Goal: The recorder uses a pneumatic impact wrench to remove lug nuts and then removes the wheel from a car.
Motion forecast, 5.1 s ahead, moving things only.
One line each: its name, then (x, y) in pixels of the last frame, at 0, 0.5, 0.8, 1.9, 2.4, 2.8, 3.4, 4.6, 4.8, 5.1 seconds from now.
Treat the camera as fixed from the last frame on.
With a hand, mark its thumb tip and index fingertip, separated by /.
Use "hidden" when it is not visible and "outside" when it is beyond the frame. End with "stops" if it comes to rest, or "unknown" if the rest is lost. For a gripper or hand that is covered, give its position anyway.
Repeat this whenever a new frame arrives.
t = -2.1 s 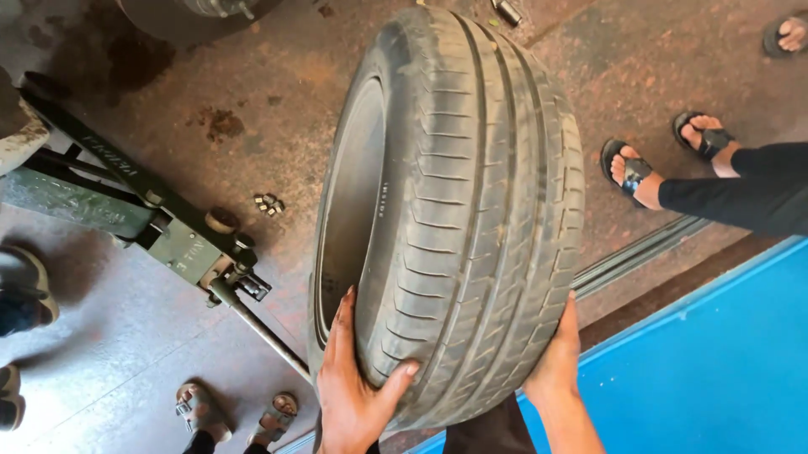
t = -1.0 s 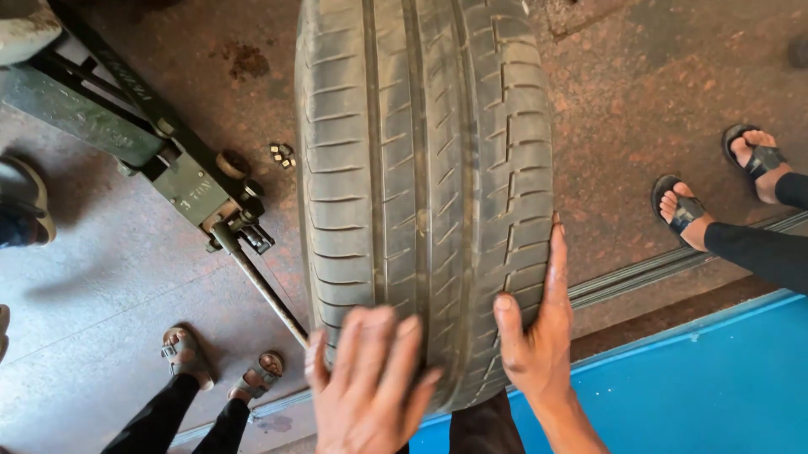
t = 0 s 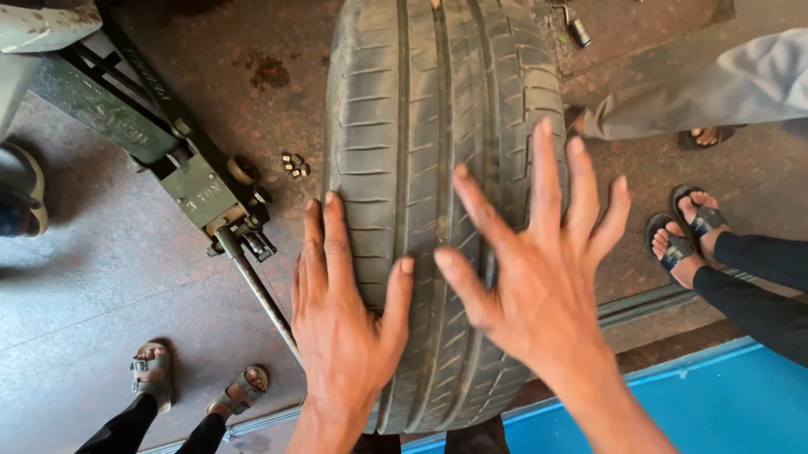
black car tire: (442, 202) (444, 194) (442, 204) (441, 222) (438, 220) (440, 217) (446, 216) (445, 227) (448, 228) (432, 242)
left hand: (402, 259)/(325, 192) (398, 241)/(333, 175) (392, 237)/(328, 173) (393, 229)/(330, 169) (383, 229)/(325, 172) (385, 230)/(323, 175) (392, 218)/(328, 161) (389, 220)/(323, 169) (394, 220)/(324, 165) (363, 219)/(324, 173)
right hand: (442, 250)/(459, 174) (424, 327)/(464, 253) (452, 294)/(497, 222) (509, 224)/(565, 161) (472, 308)/(544, 232) (597, 202)/(594, 170) (590, 112)/(585, 75) (557, 263)/(545, 210) (546, 294)/(525, 234) (419, 161)/(396, 112)

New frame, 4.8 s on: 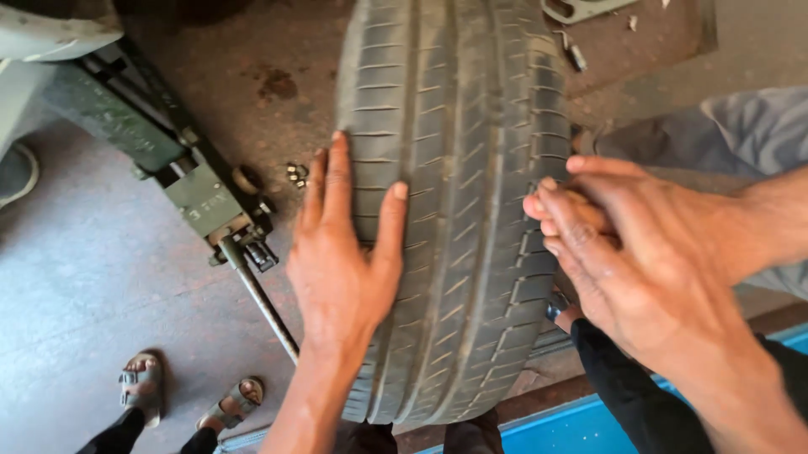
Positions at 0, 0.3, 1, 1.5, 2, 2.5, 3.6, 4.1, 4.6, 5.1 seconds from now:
black car tire: (449, 199) (432, 214) (398, 201) (395, 198) (417, 193) (438, 169) (449, 170) (440, 193) (424, 210) (422, 217)
left hand: (398, 187)/(333, 130) (367, 185)/(331, 141) (392, 236)/(303, 198) (390, 242)/(302, 196) (374, 246)/(289, 201) (381, 247)/(304, 197) (392, 237)/(315, 186) (384, 233)/(305, 187) (378, 225)/(298, 183) (347, 219)/(301, 180)
right hand: (542, 267)/(526, 201) (430, 122)/(412, 72) (416, 219)/(374, 179) (390, 202)/(367, 167) (499, 57)/(492, 23) (556, 18)/outside (510, 81)/(501, 54) (477, 239)/(455, 204) (461, 237)/(437, 203) (465, 277)/(437, 239)

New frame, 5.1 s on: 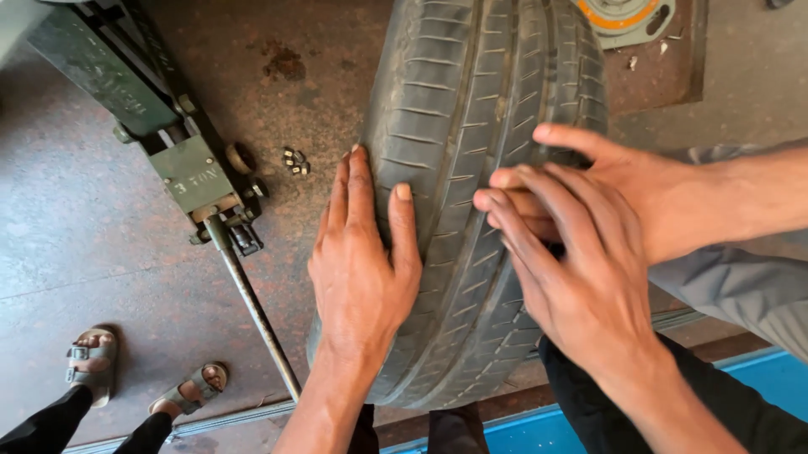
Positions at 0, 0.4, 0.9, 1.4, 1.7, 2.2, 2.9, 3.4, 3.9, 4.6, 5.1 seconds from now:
black car tire: (470, 195) (473, 207) (492, 198) (498, 204) (501, 210) (483, 212) (471, 204) (478, 212) (488, 221) (479, 230) (486, 235)
left hand: (397, 188)/(350, 147) (388, 179)/(357, 136) (387, 178)/(353, 150) (389, 186)/(356, 160) (382, 188)/(352, 160) (375, 187)/(342, 161) (356, 190)/(341, 164) (385, 178)/(338, 166) (401, 179)/(342, 164) (403, 186)/(344, 169) (395, 189)/(345, 172)
right hand: (500, 260)/(486, 216) (463, 362)/(453, 273) (504, 353)/(478, 258) (547, 349)/(516, 251) (475, 338)/(434, 217) (469, 338)/(431, 220) (534, 280)/(434, 179) (583, 261)/(522, 182) (605, 219)/(624, 113) (544, 212)/(556, 115) (487, 198)/(490, 100)

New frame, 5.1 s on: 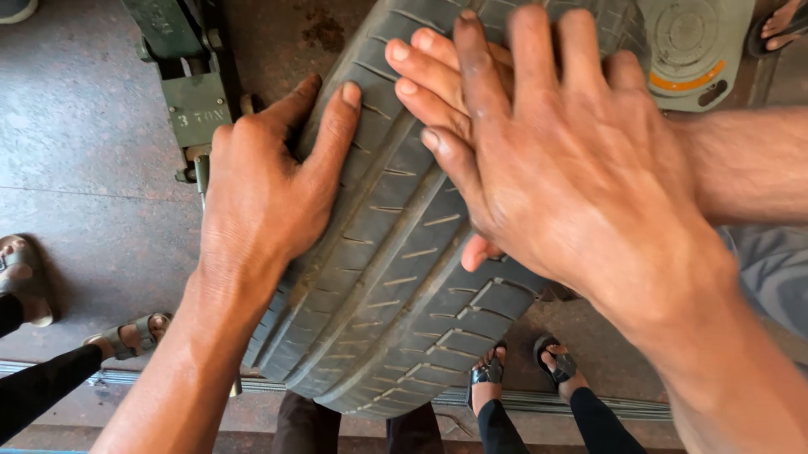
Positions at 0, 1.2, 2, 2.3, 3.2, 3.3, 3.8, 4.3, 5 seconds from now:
black car tire: (436, 195) (427, 158) (465, 136) (459, 119) (476, 152) (471, 150) (448, 177) (473, 172) (479, 173)
left hand: (348, 94)/(305, 76) (351, 87)/(300, 64) (340, 153)/(303, 106) (335, 157)/(299, 102) (333, 165)/(313, 108) (332, 163)/(312, 108) (329, 169)/(311, 119) (337, 179)/(318, 127) (304, 207)/(314, 155)
right hand: (446, 140)/(478, 18) (444, 121)/outside (482, 205)/(413, 52) (478, 165)/(536, 79) (424, 132)/(524, 164) (384, 192)/(485, 218) (553, 94)/(607, 146) (447, 170)/(546, 203) outside

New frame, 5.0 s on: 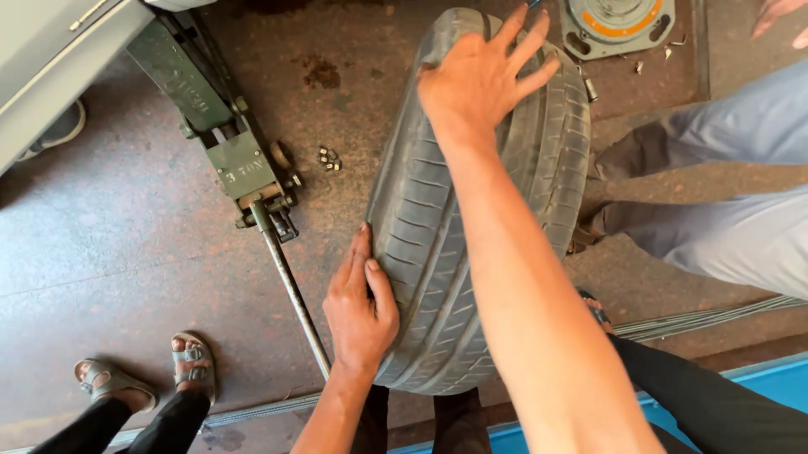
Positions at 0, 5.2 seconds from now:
black car tire: (480, 202) (609, 323)
left hand: (367, 262)/(362, 224) (597, 305)/(623, 248)
right hand: (420, 72)/(455, 75) (682, 352)/(739, 340)

